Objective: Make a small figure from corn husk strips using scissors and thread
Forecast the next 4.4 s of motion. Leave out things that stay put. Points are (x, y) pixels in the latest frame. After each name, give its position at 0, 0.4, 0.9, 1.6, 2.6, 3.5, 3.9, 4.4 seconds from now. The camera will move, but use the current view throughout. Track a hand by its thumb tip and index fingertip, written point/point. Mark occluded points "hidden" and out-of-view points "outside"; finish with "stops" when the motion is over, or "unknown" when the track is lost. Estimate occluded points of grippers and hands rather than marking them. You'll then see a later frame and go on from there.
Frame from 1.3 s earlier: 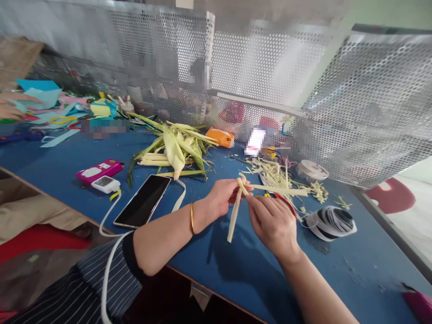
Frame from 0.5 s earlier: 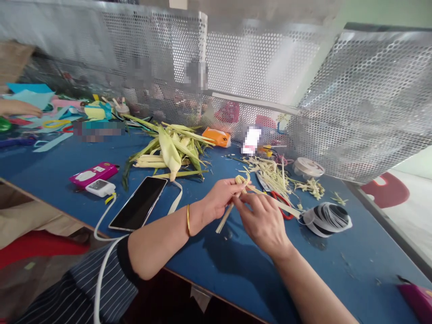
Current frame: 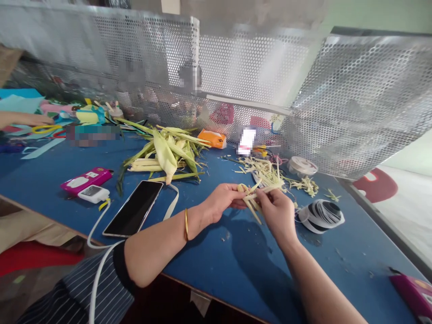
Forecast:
knotted pale corn husk strips: (246, 193) (244, 190) (241, 187) (248, 191) (244, 187) (244, 189) (248, 194) (260, 214)
left hand: (254, 194)/(254, 195) (252, 193)/(250, 192) (249, 192)/(248, 192) (256, 197)/(251, 197) (249, 189)/(249, 192) (244, 191)/(243, 191) (247, 200)/(250, 204) (257, 219)/(258, 225)
right hand: (257, 188)/(257, 197) (253, 188)/(253, 198) (252, 196)/(244, 197) (255, 189)/(256, 197) (265, 184)/(263, 187) (255, 194)/(251, 200) (256, 191)/(250, 190) (268, 183)/(268, 196)

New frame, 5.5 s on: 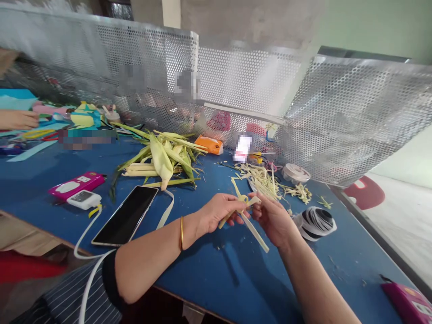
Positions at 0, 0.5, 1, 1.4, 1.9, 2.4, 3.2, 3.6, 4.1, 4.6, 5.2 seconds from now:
knotted pale corn husk strips: (243, 203) (243, 205) (238, 193) (236, 190) (234, 190) (235, 197) (239, 199) (244, 209) (247, 212) (246, 216) (249, 226)
left hand: (252, 205)/(249, 211) (250, 210)/(249, 213) (246, 203)/(247, 200) (244, 194)/(243, 196) (239, 189)/(241, 190) (247, 200)/(239, 200) (245, 197)/(240, 202) (250, 207)/(249, 215) (256, 211)/(251, 220) (256, 212)/(251, 229) (258, 233)/(255, 243)
right hand: (260, 190)/(255, 195) (263, 189)/(262, 190) (233, 209)/(235, 216) (233, 214)/(238, 220) (233, 210)/(237, 217) (249, 196)/(249, 200) (260, 191)/(260, 194) (248, 196)/(248, 204) (253, 193)/(252, 201) (253, 195)/(254, 192) (248, 200)/(247, 207)

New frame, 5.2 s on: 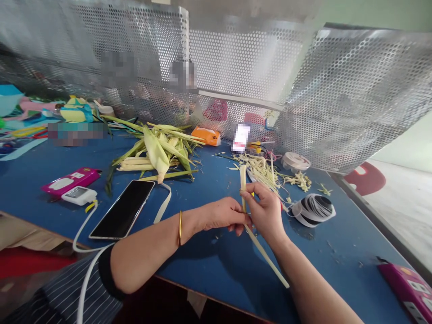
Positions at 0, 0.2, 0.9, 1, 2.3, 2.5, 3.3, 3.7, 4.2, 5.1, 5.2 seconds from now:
knotted pale corn husk strips: (246, 216) (243, 201) (230, 181) (233, 179) (235, 185) (234, 185) (243, 200) (243, 205) (244, 203) (236, 184) (236, 183)
left hand: (255, 222)/(253, 232) (252, 193)/(251, 209) (236, 177)/(238, 184) (237, 177)/(241, 180) (243, 184)/(237, 189) (242, 185)/(237, 189) (248, 200)/(246, 206) (250, 205)/(250, 212) (252, 203)/(250, 210) (244, 186)/(243, 187) (243, 186)/(242, 186)
right hand: (244, 190)/(244, 197) (261, 179)/(255, 182) (255, 183)/(256, 189) (247, 189)/(249, 196) (245, 193)/(245, 205) (244, 194)/(244, 207) (246, 186)/(250, 195) (253, 183)/(253, 184) (250, 187)/(247, 187) (234, 199)/(235, 212) (233, 199)/(235, 211)

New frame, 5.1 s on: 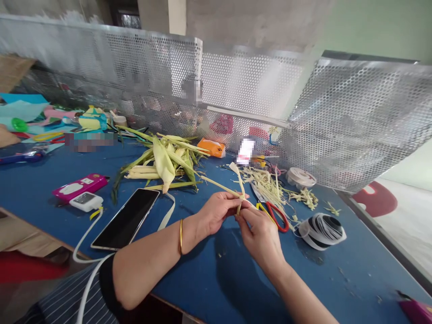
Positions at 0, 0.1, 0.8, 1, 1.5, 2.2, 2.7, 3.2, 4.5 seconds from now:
knotted pale corn husk strips: (242, 198) (242, 197) (238, 197) (239, 199) (247, 215) (245, 211) (243, 207) (239, 202) (232, 198)
left hand: (251, 201)/(249, 202) (250, 201)/(248, 201) (244, 196)/(242, 199) (241, 197)/(242, 201) (256, 214)/(250, 220) (254, 205)/(250, 216) (249, 205)/(248, 211) (242, 202)/(242, 204) (236, 193)/(242, 198)
right hand: (240, 214)/(240, 228) (239, 214)/(240, 227) (241, 208)/(246, 225) (239, 211)/(245, 228) (261, 197)/(258, 203) (271, 193)/(267, 196) (264, 193)/(257, 195) (238, 213)/(248, 232) (239, 217)/(237, 225)

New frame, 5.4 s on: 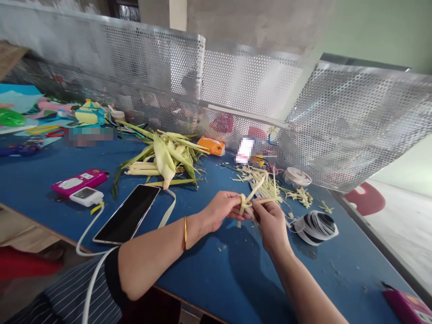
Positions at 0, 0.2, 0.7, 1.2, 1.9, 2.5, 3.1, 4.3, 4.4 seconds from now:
knotted pale corn husk strips: (244, 203) (246, 202) (234, 192) (249, 206) (240, 196) (245, 202) (246, 206) (243, 201) (243, 201)
left hand: (252, 198)/(254, 206) (253, 205)/(256, 207) (240, 193)/(241, 195) (247, 209)/(252, 212) (242, 196)/(237, 193) (246, 204)/(243, 199) (247, 209)/(242, 205) (244, 203)/(241, 199) (246, 203)/(240, 199)
right hand: (252, 198)/(251, 203) (252, 197)/(252, 203) (245, 207)/(238, 194) (256, 200)/(254, 206) (253, 203)/(248, 198) (257, 194)/(253, 201) (263, 191)/(256, 203) (250, 204)/(252, 211) (250, 205)/(251, 212)

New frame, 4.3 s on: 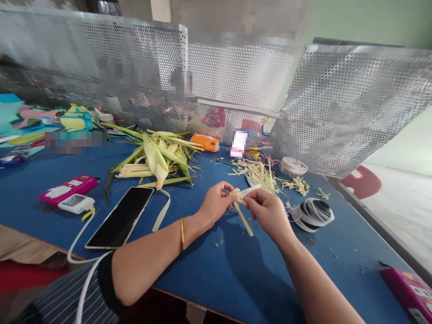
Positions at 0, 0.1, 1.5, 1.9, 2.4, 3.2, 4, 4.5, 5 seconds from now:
knotted pale corn husk strips: (237, 195) (237, 195) (248, 205) (249, 209) (245, 208) (241, 197) (228, 186) (232, 190) (232, 190)
left hand: (239, 197)/(235, 193) (240, 197)/(234, 193) (251, 208)/(252, 214) (252, 216)/(249, 221) (253, 206)/(243, 210) (249, 198)/(243, 206) (236, 185)/(234, 189) (240, 188)/(237, 196) (240, 185)/(237, 189)
right hand: (245, 197)/(246, 204) (245, 198)/(246, 205) (266, 180)/(267, 186) (260, 183)/(260, 188) (257, 187)/(257, 191) (249, 189)/(252, 201) (247, 193)/(248, 199) (227, 205)/(228, 220) (227, 209)/(226, 223)

